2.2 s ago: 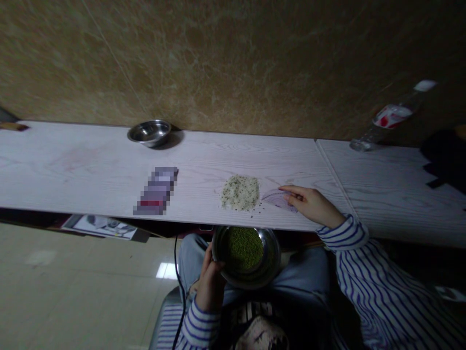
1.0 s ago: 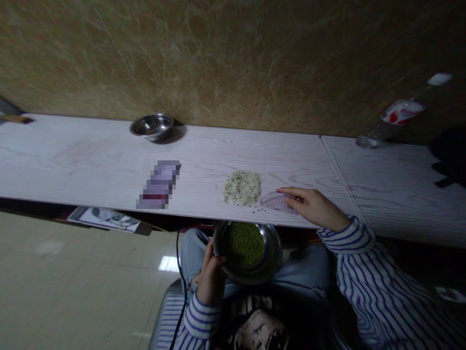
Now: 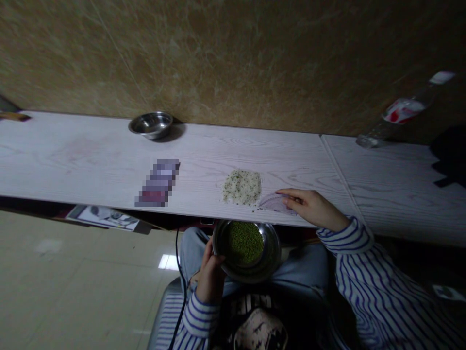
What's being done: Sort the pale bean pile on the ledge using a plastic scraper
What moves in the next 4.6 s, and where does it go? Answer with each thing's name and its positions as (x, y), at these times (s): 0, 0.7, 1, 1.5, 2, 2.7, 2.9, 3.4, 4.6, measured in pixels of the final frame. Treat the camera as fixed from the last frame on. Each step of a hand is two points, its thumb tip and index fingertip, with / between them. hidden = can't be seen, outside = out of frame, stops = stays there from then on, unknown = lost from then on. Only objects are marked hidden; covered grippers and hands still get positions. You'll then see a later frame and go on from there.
clear purple plastic scraper: (275, 202) (270, 203) (268, 204) (260, 212) (266, 201) (265, 202) (265, 205) (263, 203) (260, 201)
right hand: (283, 200)/(273, 194) (280, 200)/(269, 193) (277, 201)/(267, 194) (268, 209)/(256, 203) (275, 199)/(265, 192) (273, 199)/(263, 192) (274, 202)/(264, 196) (271, 200)/(261, 195) (269, 198)/(258, 191)

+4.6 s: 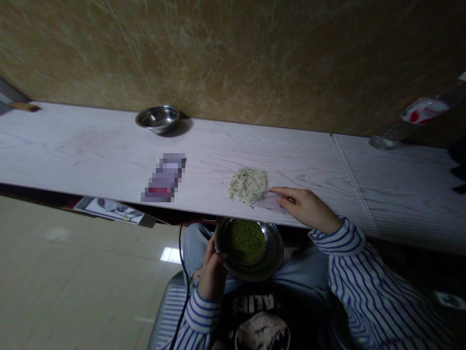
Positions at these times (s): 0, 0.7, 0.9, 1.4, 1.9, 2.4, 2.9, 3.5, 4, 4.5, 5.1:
clear purple plastic scraper: (267, 200) (262, 207) (261, 203) (262, 199) (255, 202) (260, 201) (255, 181) (267, 181) (277, 180) (266, 186) (269, 194)
right hand: (277, 198)/(266, 191) (271, 204)/(259, 197) (270, 201)/(261, 193) (271, 196)/(262, 189) (264, 199)/(253, 193) (268, 201)/(258, 193) (264, 179)/(254, 174) (275, 182)/(267, 174) (283, 178)/(277, 170) (273, 185)/(265, 178) (277, 192)/(269, 184)

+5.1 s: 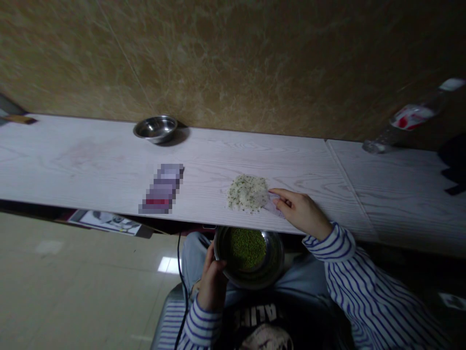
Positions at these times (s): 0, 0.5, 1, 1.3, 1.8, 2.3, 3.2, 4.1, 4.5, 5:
clear purple plastic scraper: (268, 201) (280, 205) (283, 207) (275, 211) (275, 216) (278, 219) (273, 222) (285, 213) (282, 211) (277, 219)
right hand: (275, 200)/(268, 191) (286, 203)/(278, 195) (291, 205)/(284, 197) (282, 208)/(274, 200) (285, 214)/(276, 207) (288, 219)/(278, 212) (282, 221)/(272, 213) (293, 211)/(285, 203) (292, 210)/(281, 203) (287, 218)/(275, 210)

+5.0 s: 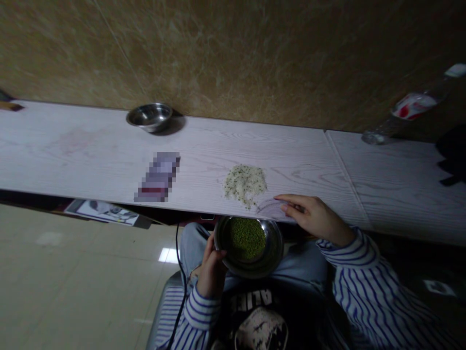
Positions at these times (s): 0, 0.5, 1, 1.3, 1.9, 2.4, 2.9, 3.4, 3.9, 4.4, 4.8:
clear purple plastic scraper: (273, 208) (274, 205) (271, 207) (262, 208) (274, 199) (274, 206) (273, 208) (271, 204) (272, 201) (270, 205) (272, 208)
right hand: (283, 206)/(272, 199) (283, 202)/(273, 196) (281, 206)/(270, 199) (273, 206)/(261, 199) (283, 195)/(275, 188) (283, 204)/(273, 198) (283, 206)/(273, 199) (280, 204)/(272, 197) (279, 199)/(271, 192) (278, 203)/(269, 196) (283, 207)/(273, 200)

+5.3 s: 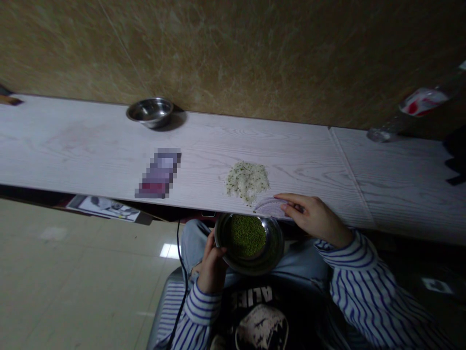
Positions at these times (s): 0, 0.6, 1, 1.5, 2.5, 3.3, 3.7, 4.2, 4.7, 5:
clear purple plastic scraper: (272, 207) (270, 205) (268, 206) (268, 203) (265, 201) (262, 199) (265, 203) (263, 203) (268, 196) (268, 198)
right hand: (282, 205)/(271, 199) (280, 203)/(269, 197) (278, 204)/(268, 197) (277, 201)/(268, 194) (274, 199)/(265, 191) (272, 197)/(262, 190) (273, 200)/(264, 192) (271, 199)/(262, 193) (275, 195)/(266, 187) (275, 196)/(267, 188)

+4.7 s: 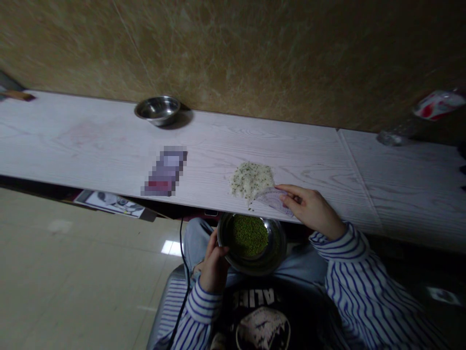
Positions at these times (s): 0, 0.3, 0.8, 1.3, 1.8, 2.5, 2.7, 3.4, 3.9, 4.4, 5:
clear purple plastic scraper: (274, 197) (274, 200) (271, 200) (269, 203) (265, 205) (261, 200) (265, 187) (271, 167) (249, 151) (240, 162) (245, 167)
steel bowl of green mung beans: (252, 242) (252, 243) (251, 242) (249, 242) (250, 243) (248, 242) (246, 241) (245, 239) stops
left hand: (226, 245)/(224, 225) (226, 245)/(223, 225) (226, 245)/(223, 225) (224, 245)/(222, 224) (225, 246)/(222, 224) (222, 244)/(220, 223) (221, 242)/(219, 222) (220, 239)/(219, 221) (216, 241)/(213, 222) stops
right hand: (282, 196)/(273, 188) (282, 198)/(273, 190) (280, 199)/(270, 191) (279, 199)/(268, 191) (275, 201)/(265, 195) (269, 199)/(258, 192) (273, 186)/(264, 180) (279, 167)/(272, 162) (253, 146)/(246, 144) (243, 155)/(235, 156) (247, 160)/(240, 163)

